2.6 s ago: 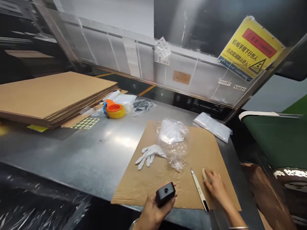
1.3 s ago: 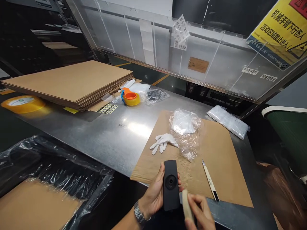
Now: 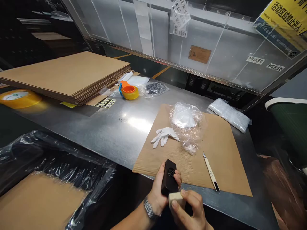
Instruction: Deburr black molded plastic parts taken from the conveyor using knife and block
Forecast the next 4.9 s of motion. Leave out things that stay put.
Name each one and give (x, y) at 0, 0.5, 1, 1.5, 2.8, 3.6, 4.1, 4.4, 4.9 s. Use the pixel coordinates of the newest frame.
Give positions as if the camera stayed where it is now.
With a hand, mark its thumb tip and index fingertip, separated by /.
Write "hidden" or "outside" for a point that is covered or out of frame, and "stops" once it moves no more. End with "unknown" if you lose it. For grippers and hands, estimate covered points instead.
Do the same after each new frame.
black molded plastic housing: (169, 178) (170, 184) (175, 200) (175, 202) (158, 170) (154, 170) (154, 170) (152, 169) (143, 172)
beige deburring block: (176, 199) (195, 154) (197, 156) stops
cream-handled utility knife: (211, 172) (211, 172) (211, 172) (211, 172) (174, 208) (167, 212) (166, 212) (165, 212) (163, 202)
left hand: (168, 161)/(175, 169) (177, 177)/(175, 172) (182, 197)/(185, 183) (182, 201)/(184, 193) (149, 155)/(165, 160) (144, 156)/(152, 148) (143, 159)/(151, 148) (140, 161)/(149, 149) (126, 169)/(132, 151)
right hand: (179, 205)/(173, 201) (194, 157)/(196, 150) (186, 187)/(181, 183) (186, 190)/(186, 189) (170, 208)/(169, 225) (164, 205)/(166, 224) (161, 205)/(168, 223) (159, 204)/(163, 224) (169, 206)/(164, 195)

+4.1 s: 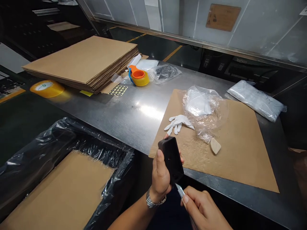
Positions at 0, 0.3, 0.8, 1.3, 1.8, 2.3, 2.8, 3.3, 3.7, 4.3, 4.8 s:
black molded plastic housing: (171, 160) (169, 159) (160, 162) (158, 164) (162, 162) (170, 162) (171, 162) (172, 163) (174, 163) (175, 164) (175, 161)
cream-handled utility knife: (187, 204) (185, 204) (182, 193) (180, 194) (185, 190) (195, 187) (196, 190) (196, 189) (200, 189) (197, 188) (199, 206)
left hand: (160, 148)/(166, 137) (157, 150)/(164, 137) (142, 158)/(147, 140) (138, 164)/(143, 143) (145, 158)/(149, 141) (161, 147)/(175, 148) (161, 147)/(169, 138) (162, 148)/(169, 139) (166, 146)/(179, 149) (169, 147)/(174, 140) (167, 145)/(178, 140)
right hand: (180, 195)/(188, 213) (179, 194)/(183, 213) (188, 197)/(183, 185) (187, 197)/(181, 186) (194, 197)/(187, 185) (199, 194)/(196, 178) (200, 196)/(198, 183) (201, 196)/(199, 186) (204, 191)/(203, 194) (200, 191)/(204, 199) (193, 186)/(193, 212)

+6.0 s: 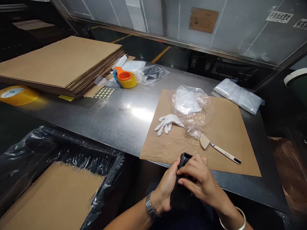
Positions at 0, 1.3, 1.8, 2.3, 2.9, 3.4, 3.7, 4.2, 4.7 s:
black molded plastic housing: (181, 182) (180, 175) (178, 168) (188, 171) (178, 174) (176, 183) (179, 183) (178, 185) (178, 185)
cream-handled utility knife: (225, 153) (225, 153) (225, 153) (225, 153) (222, 151) (228, 152) (203, 175) (197, 176) (196, 176)
left hand: (182, 159)/(194, 169) (176, 156)/(187, 164) (176, 152)/(186, 160) (187, 177)/(194, 164) (181, 163)/(182, 153) (182, 169)/(188, 172) (184, 170)/(189, 168) (183, 171)/(187, 166) (184, 171)/(185, 161)
right hand: (178, 181)/(176, 177) (182, 193)/(189, 158) (204, 163)/(201, 153) (197, 172)/(190, 158) (217, 155)/(218, 147) (227, 155)/(225, 151) (204, 179)/(196, 170) (200, 182)/(197, 171) (200, 182)/(197, 172)

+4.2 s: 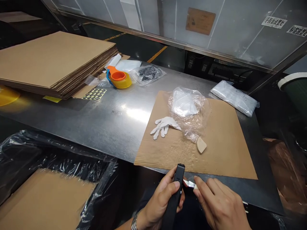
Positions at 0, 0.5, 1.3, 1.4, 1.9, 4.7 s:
black molded plastic housing: (175, 195) (175, 195) (175, 196) (175, 196) (174, 197) (180, 200)
cream-handled utility knife: (195, 186) (194, 186) (194, 185) (194, 185) (194, 180) (202, 181)
left hand: (180, 179)/(185, 173) (181, 181)/(183, 167) (181, 180)/(181, 165) (182, 180)/(181, 165) (181, 181)/(185, 173) unknown
right hand: (198, 191)/(194, 179) (198, 191)/(194, 179) (198, 191)/(195, 179) (198, 191)/(195, 179) (199, 186)/(195, 176) (190, 192)/(192, 188)

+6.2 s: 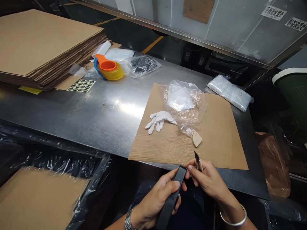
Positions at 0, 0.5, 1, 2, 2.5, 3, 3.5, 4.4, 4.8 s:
black molded plastic housing: (173, 195) (173, 193) (176, 187) (172, 181) (177, 171) (186, 170) (182, 172) (185, 183) (185, 181)
cream-handled utility knife: (199, 165) (216, 145) (218, 151) stops
left hand: (182, 181)/(187, 177) (181, 181)/(184, 166) (180, 174)/(179, 159) (173, 173)/(171, 156) (162, 162)/(160, 149) (166, 182)/(165, 163) (163, 186)/(165, 164) (171, 213)/(163, 190) (170, 211)/(165, 189)
right hand: (187, 165)/(184, 172) (215, 147)/(215, 144) (189, 177)/(185, 163) (181, 182)/(178, 166) (189, 180)/(184, 168) (201, 169)/(193, 162) (195, 164)/(184, 159) (197, 169)/(186, 167) (194, 167)/(185, 166)

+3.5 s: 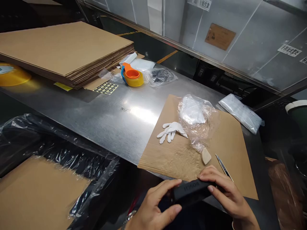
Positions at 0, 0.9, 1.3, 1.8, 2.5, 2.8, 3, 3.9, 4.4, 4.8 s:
black molded plastic housing: (192, 192) (195, 205) (195, 203) (194, 200) (184, 166) stops
small clear plastic bag: hidden hidden hidden hidden hidden hidden (191, 114) (194, 155) (210, 152) (193, 170)
left hand: (177, 207)/(181, 182) outside/(179, 212) outside/(180, 211) (182, 224)/(175, 207) (182, 173)/(176, 171) unknown
right hand: (210, 188)/(201, 181) (213, 194)/(202, 190) (210, 191)/(201, 188) (209, 187)/(200, 184) (195, 121)/(196, 119) (190, 118)/(191, 116) (194, 117)/(194, 115) (211, 146)/(203, 150) (197, 164)/(203, 171) (195, 172)/(201, 178)

